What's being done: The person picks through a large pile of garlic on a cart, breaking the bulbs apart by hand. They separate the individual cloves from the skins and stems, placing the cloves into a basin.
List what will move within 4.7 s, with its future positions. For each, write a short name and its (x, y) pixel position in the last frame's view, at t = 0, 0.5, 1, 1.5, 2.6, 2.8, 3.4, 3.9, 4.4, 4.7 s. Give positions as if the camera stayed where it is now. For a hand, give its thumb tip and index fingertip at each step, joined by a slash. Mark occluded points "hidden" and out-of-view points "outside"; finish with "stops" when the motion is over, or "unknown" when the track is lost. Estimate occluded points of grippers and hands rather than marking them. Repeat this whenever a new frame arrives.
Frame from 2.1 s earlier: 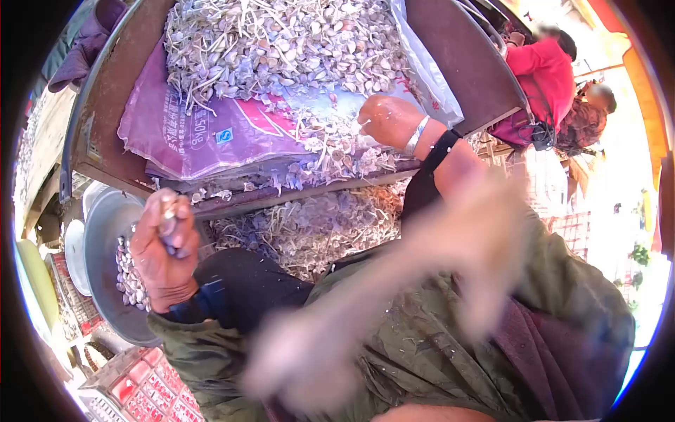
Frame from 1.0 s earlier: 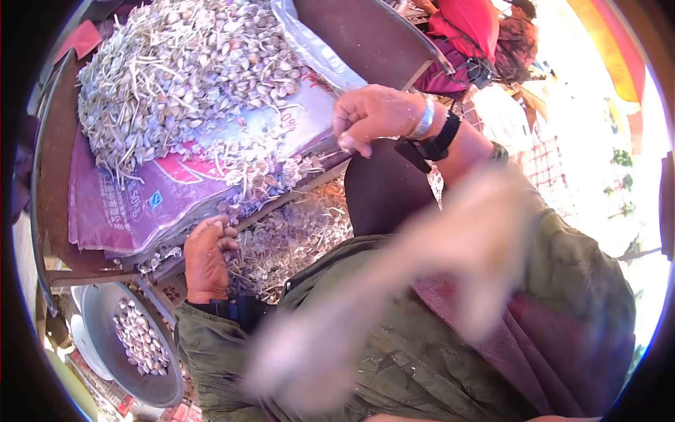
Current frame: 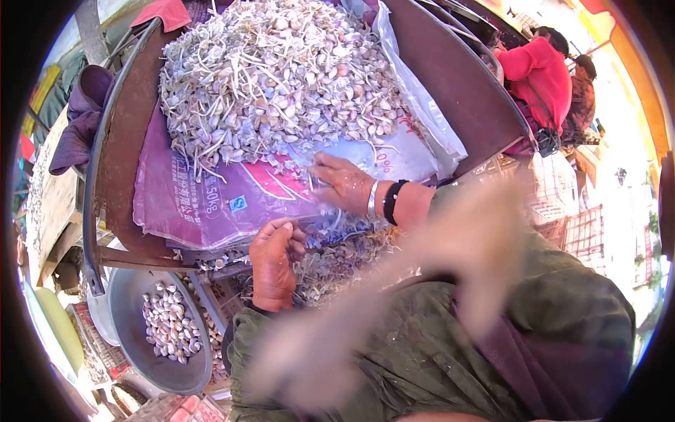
pile of garlic cloves and stems: (276, 79) (276, 79) (260, 85) (261, 77) (263, 89) (266, 94) (255, 89) (248, 87) (259, 98) (272, 101)
left hand: (285, 226)/(293, 223) (280, 228)/(289, 226) (275, 235)/(286, 231) (272, 244)/(285, 239) (286, 239)/(297, 235) (293, 235)/(303, 232) (299, 237)/(309, 235) (283, 243)/(295, 242) (292, 236)/(302, 235) (302, 232)/(309, 230)
right hand: (321, 193)/(310, 168) (334, 245)/(314, 227) (244, 49)/(262, 14) (243, 137)/(219, 133) (266, 151)/(249, 146) (294, 131)/(285, 116) (255, 143)/(236, 139) (208, 171)/(197, 170) (301, 105)/(303, 102) (348, 102)/(338, 117)

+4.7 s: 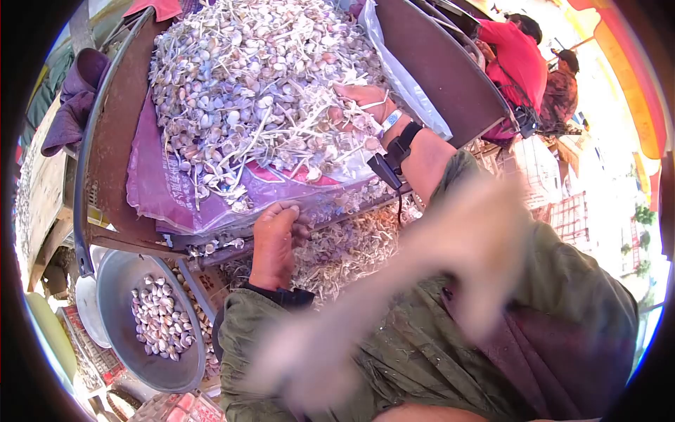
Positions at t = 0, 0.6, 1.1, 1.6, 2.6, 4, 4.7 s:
pile of garlic cloves and stems: (264, 84) (276, 87) (248, 89) (235, 93) (272, 79) (267, 90) (267, 90)
left hand: (294, 210)/(300, 208) (279, 212)/(285, 208) (282, 210)/(287, 207) (284, 215)/(294, 215) (295, 208)/(302, 206) (292, 207)/(298, 207) (304, 195)/(312, 193)
right hand: (337, 84)/(328, 99) (364, 229)/(337, 198) (264, 174)/(265, 122) (207, 196)/(187, 184) (333, 110)/(321, 112) (259, 192)/(250, 190) (326, 150)/(313, 149)

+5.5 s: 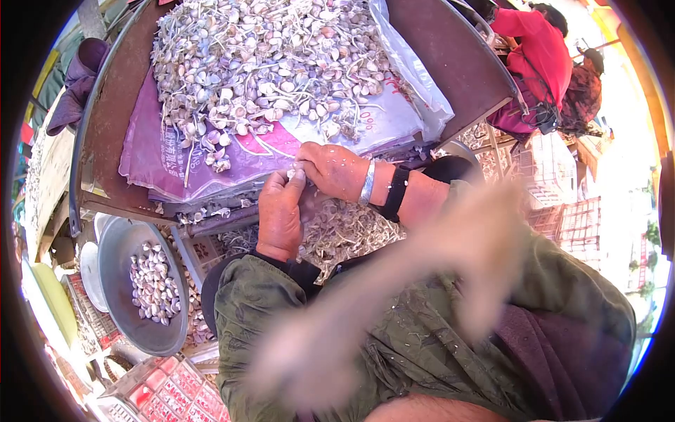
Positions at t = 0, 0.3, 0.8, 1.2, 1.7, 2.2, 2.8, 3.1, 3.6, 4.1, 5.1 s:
purple garlic clove: (295, 171) (289, 169) (291, 171) (291, 179) (291, 189) (295, 202) (282, 208) (274, 211) (258, 218) (276, 231) (250, 271)
cream garlic clove: hidden hidden hidden (320, 106) (299, 149) (304, 185) (296, 186) (291, 186) (281, 186) (282, 198) (249, 240)
white garlic clove: hidden hidden hidden hidden hidden hidden hidden (317, 107) (314, 110) (309, 138) (268, 238)
left hand: (296, 168)/(303, 174) (290, 168)/(292, 168) (289, 175)/(297, 167) (305, 185)/(316, 183) (281, 160)/(306, 166) (284, 170)/(308, 173) outside/(486, 403) (330, 416)/(430, 403) (256, 178)/(295, 171) (275, 209)/(290, 186) (250, 249)/(255, 226)
right hand: (301, 170)/(301, 165) (301, 173)/(300, 170) (337, 147)/(327, 137) (328, 106)/(329, 103) (317, 141)/(314, 142) (335, 154)/(327, 150) (347, 133)/(347, 135) (324, 105)/(322, 101) (322, 108)/(320, 106) (317, 127)/(304, 132) (278, 245)/(260, 236)

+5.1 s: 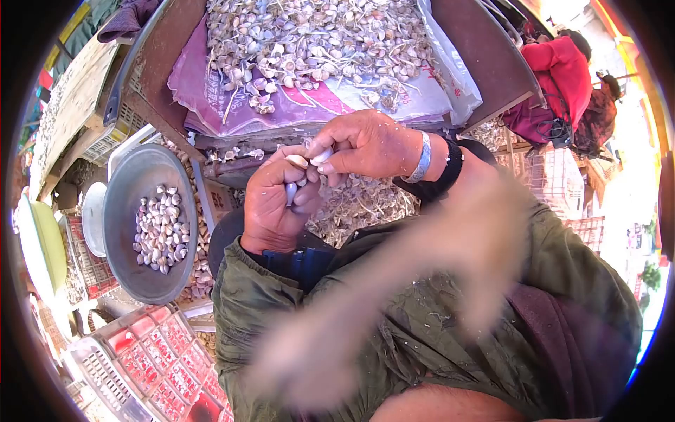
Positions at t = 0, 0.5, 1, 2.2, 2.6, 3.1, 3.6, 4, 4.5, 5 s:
white garlic clove: (322, 157) (312, 152) (332, 137) (305, 137) (301, 136) (296, 134) (298, 134) (307, 141) (300, 140) (294, 139)
papery garlic clove: hidden hidden hidden (317, 81) (317, 113) (309, 119) (309, 121) (325, 126) (322, 124) (318, 122)
pale garlic clove: hidden hidden hidden hidden hidden hidden hidden hidden (308, 93) (306, 141)
left hand: (297, 169)/(306, 149) (142, 206)/(130, 194) (320, 124)/(338, 131) (304, 122)/(312, 122) (309, 108)/(315, 116) (292, 108)/(306, 113) (299, 112)/(309, 118) (314, 118)/(325, 123) (296, 97)/(332, 105) (302, 120)/(316, 122)
right hand: (328, 168)/(311, 157) (323, 157)/(313, 149) (350, 135)/(342, 133) (322, 82)/(321, 79) (320, 121)/(314, 113) (315, 120)/(306, 109) (384, 150)/(333, 132) (460, 169)/(375, 147) (331, 100)/(320, 94) (320, 60)/(318, 52)

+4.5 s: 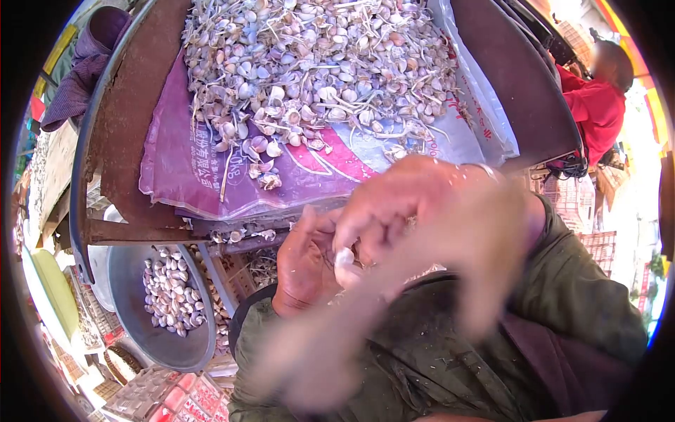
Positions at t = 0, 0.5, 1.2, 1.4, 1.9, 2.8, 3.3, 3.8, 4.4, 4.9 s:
white garlic clove: (324, 252) (317, 252) (336, 245) (335, 247) (336, 250) (346, 283) hidden hidden hidden hidden
pale garlic clove: (344, 258) (330, 250) hidden hidden hidden hidden hidden hidden hidden hidden
lilac garlic clove: hidden (331, 103) hidden hidden hidden (357, 275) hidden hidden hidden hidden
plump garlic clove: hidden hidden hidden hidden hidden hidden hidden (342, 141) (349, 194) (355, 210)
left hand: (315, 204)/(361, 208) (323, 223)/(340, 221) (331, 218)/(344, 217) (330, 221)/(340, 219) (334, 226)/(344, 224) (327, 239)/(357, 232) (148, 321)/(144, 300) (245, 245)/(275, 215) (344, 197)/(354, 189) outside
right hand: (381, 278)/(362, 255) (332, 107)/(328, 94) outside outside outside (365, 285)/(350, 272) (371, 142)/(358, 140) (345, 142)/(346, 134) (362, 191)/(360, 195) (348, 140)/(341, 134)

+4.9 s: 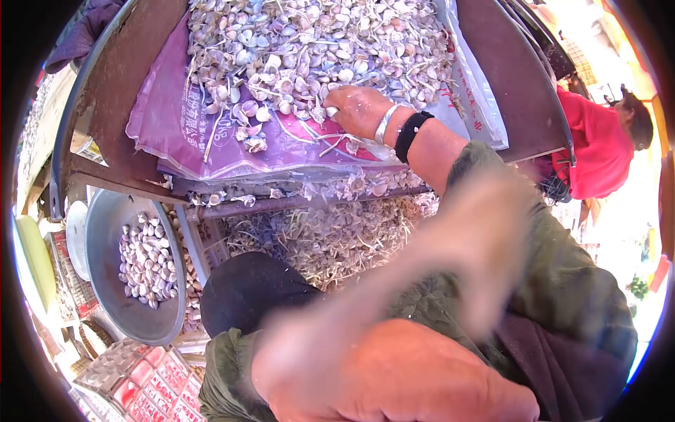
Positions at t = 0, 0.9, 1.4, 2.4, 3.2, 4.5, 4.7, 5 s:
plump garlic clove: (340, 171) (354, 205) (332, 198) (300, 205) (313, 191) (336, 218) (332, 225) (323, 224)
garlic piece with stem: (331, 111) (369, 130) hidden hidden hidden hidden hidden hidden
unpeeled garlic clove: hidden hidden hidden (325, 90) (330, 97) (351, 191) (351, 195) (336, 195)
left hand: outside/(517, 414) (337, 202)/(367, 190) (324, 197)/(342, 184) (309, 185)/(319, 176) (316, 166)/(325, 163) (343, 184)/(349, 197) (339, 188)/(346, 198) (322, 185)/(338, 194)
right hand: (338, 114)/(332, 108) (379, 120)/(363, 115) (354, 194)/(336, 190) (330, 89)/(323, 83) (334, 104)/(332, 90) (356, 194)/(339, 186) (351, 196)/(342, 184) (362, 173)/(358, 176)

